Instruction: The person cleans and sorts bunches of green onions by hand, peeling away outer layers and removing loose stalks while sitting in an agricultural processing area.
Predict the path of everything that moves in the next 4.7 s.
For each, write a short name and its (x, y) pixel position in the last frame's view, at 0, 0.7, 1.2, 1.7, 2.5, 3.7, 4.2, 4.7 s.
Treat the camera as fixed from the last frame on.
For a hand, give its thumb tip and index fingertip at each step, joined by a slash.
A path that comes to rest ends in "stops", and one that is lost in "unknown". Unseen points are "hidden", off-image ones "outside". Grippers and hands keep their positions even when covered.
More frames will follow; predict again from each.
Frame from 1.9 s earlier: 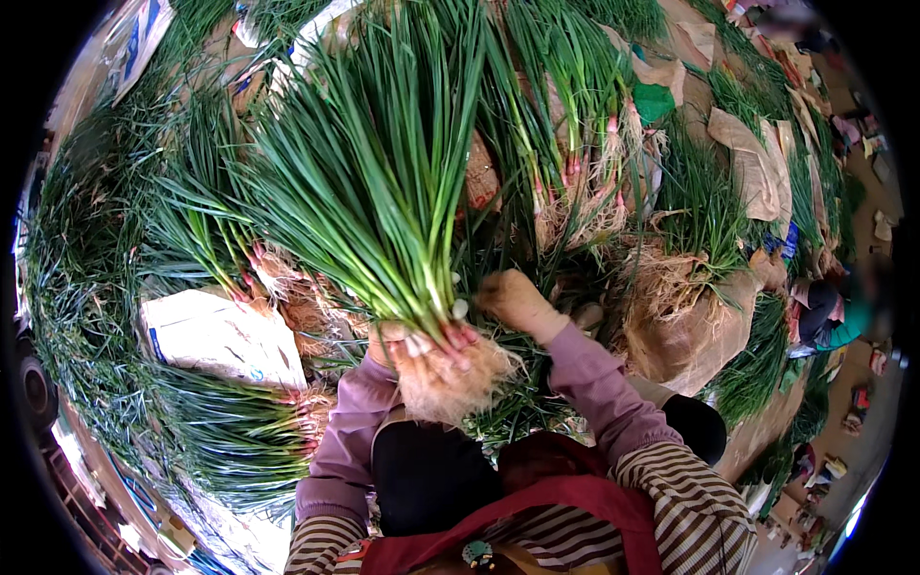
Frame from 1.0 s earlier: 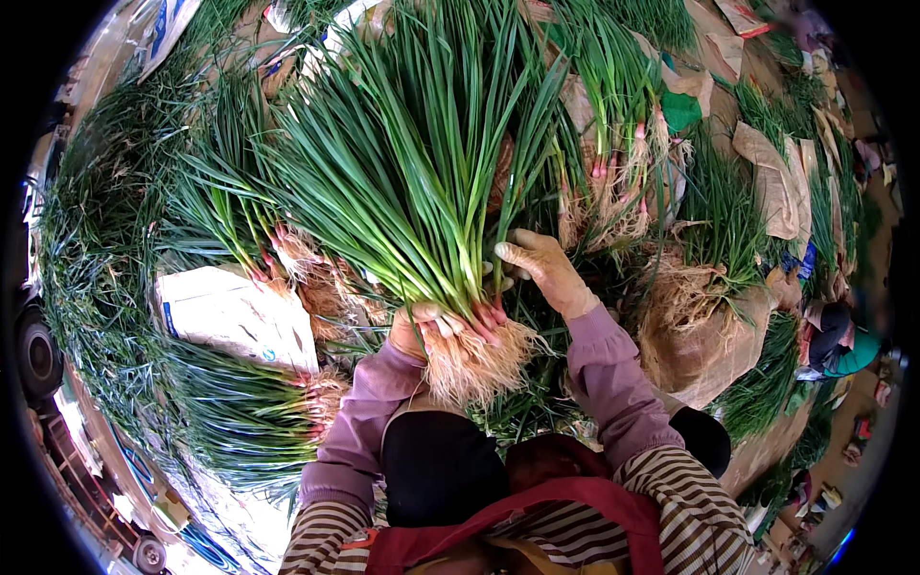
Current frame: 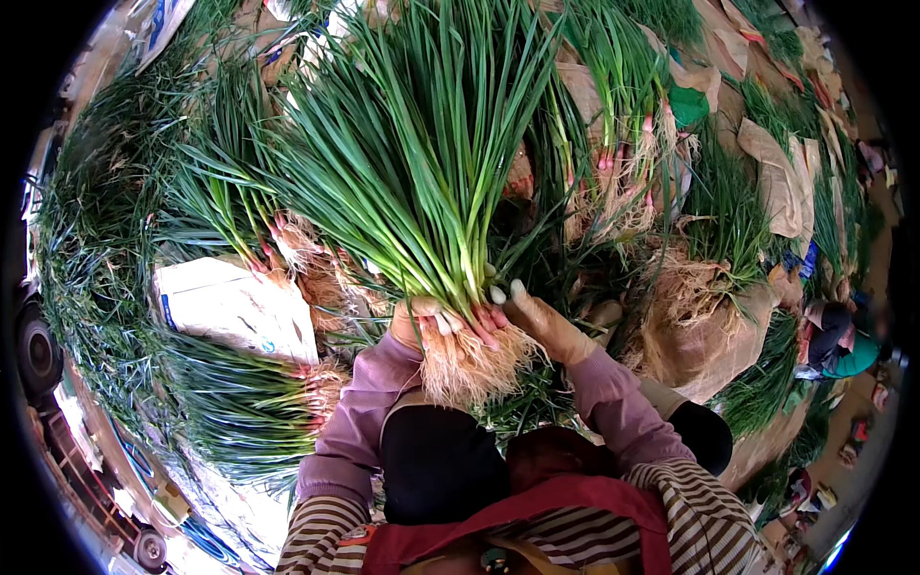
large bunch of green onions: (434, 216) (438, 225) (407, 214) (417, 216) (416, 212) (412, 211) (388, 214) (410, 202)
left hand: (434, 303)/(487, 272) (433, 335)/(488, 285) (430, 319)/(477, 260) (444, 303)/(491, 261) (433, 303)/(485, 284) (432, 297)/(485, 279) (423, 324)/(468, 258) (431, 313)/(465, 262)
right hand: (511, 277)/(493, 314) (479, 251)/(467, 263) (605, 148)/(610, 151) (514, 251)/(528, 247) (495, 272)/(499, 268) (483, 248)/(481, 252) (592, 151)/(595, 162) (567, 325)/(566, 324)

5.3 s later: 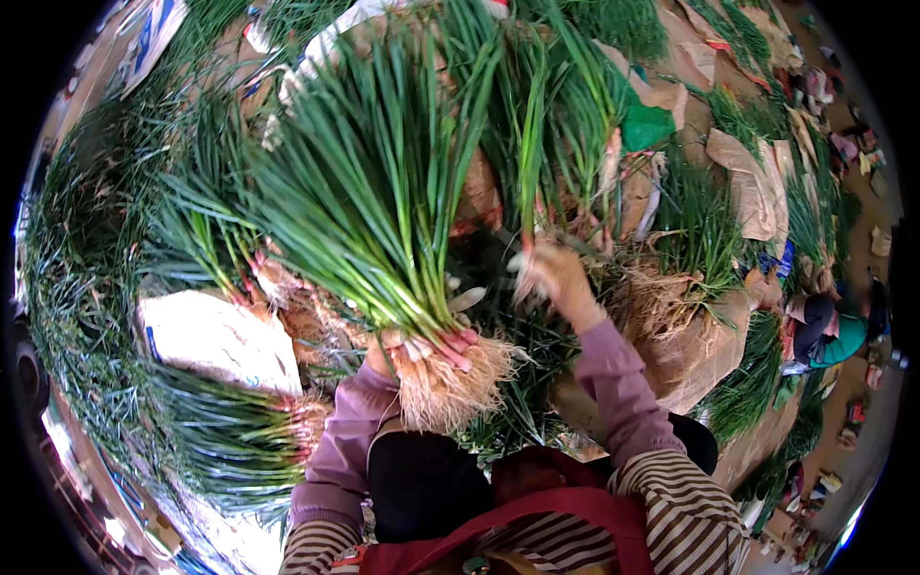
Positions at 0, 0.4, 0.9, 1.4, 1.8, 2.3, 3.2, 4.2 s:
large bunch of green onions: (388, 244) (392, 248) (389, 250) (382, 242) (385, 240) (396, 180) (309, 226) (249, 458)
left hand: (401, 333)/(456, 286) (399, 329)/(454, 310) (396, 325)/(458, 323) (413, 326)/(454, 322) (427, 324)/(465, 313) (435, 222)/(462, 225) (432, 272)/(443, 282) (324, 501)/(327, 499)
right hand: (529, 254)/(519, 254) (476, 278)/(460, 283) (484, 262)/(473, 269) (461, 293)/(468, 287) (514, 297)/(524, 287) (541, 365)/(481, 311) (443, 336)/(454, 290) unknown

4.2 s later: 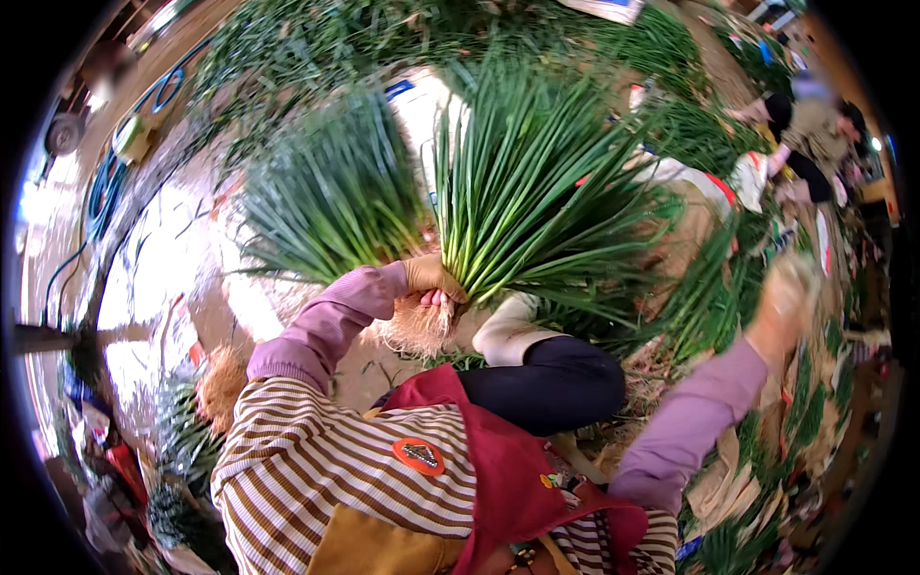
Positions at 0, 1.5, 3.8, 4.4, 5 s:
large bunch of green onions: (496, 223) (356, 203) (458, 186) stops
small bunch of green onions: hidden hidden hidden (659, 331) (640, 302)
left hand: (463, 297)/(460, 299) (418, 250)/(417, 254) (510, 346)/(513, 335) (638, 353)/(632, 357) (625, 344)/(623, 343)
right hand: (802, 278)/(800, 270) (649, 419)/(647, 421) (672, 363)/(675, 361) (636, 350)/(634, 352) (647, 348)/(640, 355)

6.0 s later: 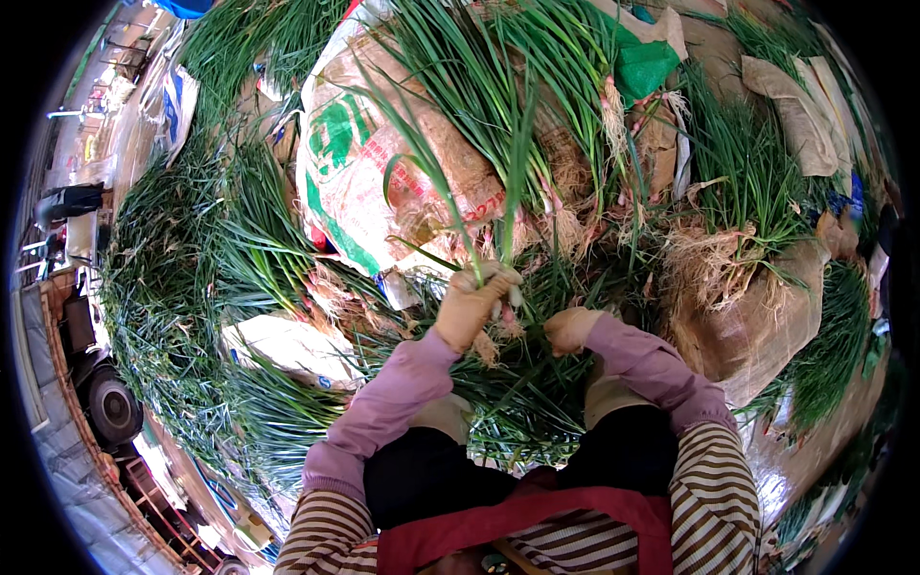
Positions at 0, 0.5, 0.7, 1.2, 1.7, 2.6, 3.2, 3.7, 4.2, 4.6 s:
small bunch of green onions: (482, 230) (346, 222) (417, 228) (445, 229) (390, 219) (410, 215) (429, 225) (400, 231) (420, 240) (388, 219)
left hand: (505, 274)/(516, 283) (413, 236)/(435, 224) (490, 256)/(493, 253) (508, 272)/(507, 276) (446, 253)/(452, 258) (487, 260)/(494, 251) (482, 255)/(494, 254) (460, 256)/(472, 243) (491, 270)/(493, 282) (458, 254)/(466, 254)
right hand: (546, 337)/(550, 330) (531, 220)/(540, 217) (505, 265)/(508, 261) (494, 257)/(512, 256) (528, 207)/(537, 200) (564, 200)/(564, 193) (515, 235)/(524, 240) (521, 248)/(530, 247) (499, 235)/(491, 233) (531, 253)/(533, 224)

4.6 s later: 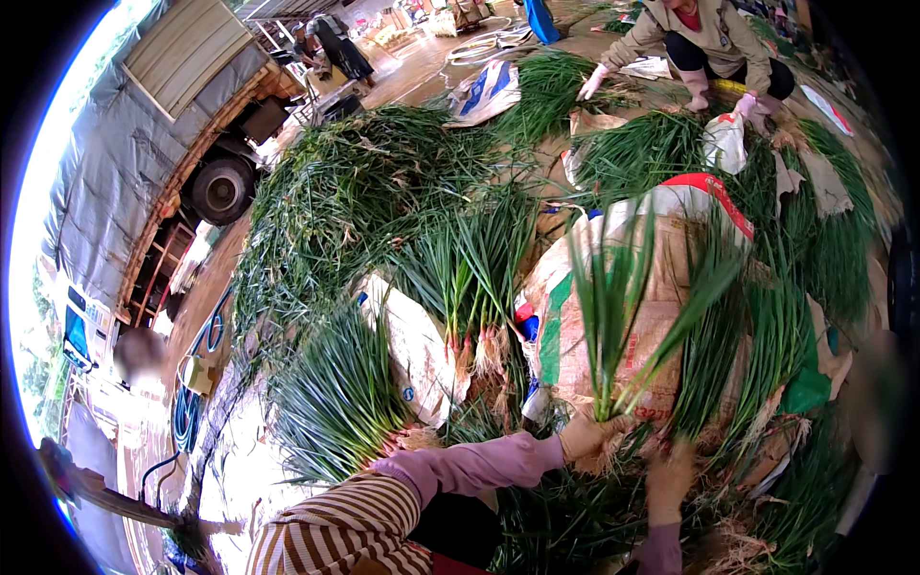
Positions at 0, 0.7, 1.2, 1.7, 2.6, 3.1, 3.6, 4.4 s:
small bunch of green onions: (611, 359) (612, 359) (612, 377) (633, 395) (613, 379) (624, 396) (620, 391) (622, 388)
left hand: (628, 421)/(629, 425) (623, 395)/(625, 404) (627, 438)/(629, 436) (638, 442)/(636, 456) (623, 424)/(628, 423) (627, 453)/(623, 462) (629, 449)/(627, 447) (619, 435)/(619, 437)
right hand: (650, 458)/(667, 441) (762, 428)/(777, 423) (677, 418)/(685, 424) (662, 434)/(653, 441) (666, 449)/(669, 451) (632, 446)/(632, 442) (697, 433)/(699, 438) (630, 495)/(633, 502)

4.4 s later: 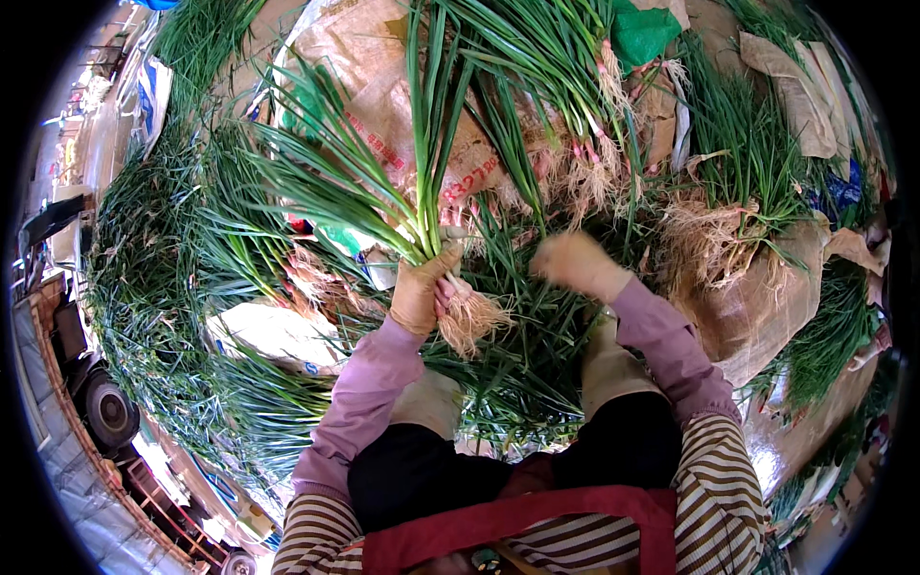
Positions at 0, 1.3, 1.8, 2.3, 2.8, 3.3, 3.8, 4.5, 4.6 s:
small bunch of green onions: (402, 208) (390, 201) (412, 200) (423, 203) (355, 207) (415, 199) (421, 202) (423, 196) (405, 194)
left hand: (449, 250)/(455, 248) (460, 248)/(460, 250) (478, 250)/(484, 272) (475, 267)/(486, 281) (428, 246)/(431, 237) (473, 253)/(489, 251) (474, 258)/(481, 273) (477, 263)/(484, 275) (462, 255)/(470, 264)
right hand: (538, 275)/(550, 276) (523, 176)/(529, 174) (487, 222)/(504, 228) (481, 196)/(477, 208) (557, 182)/(572, 180) (501, 280)/(507, 290) (488, 221)/(487, 234) (505, 254)/(513, 250) (539, 282)/(545, 273)

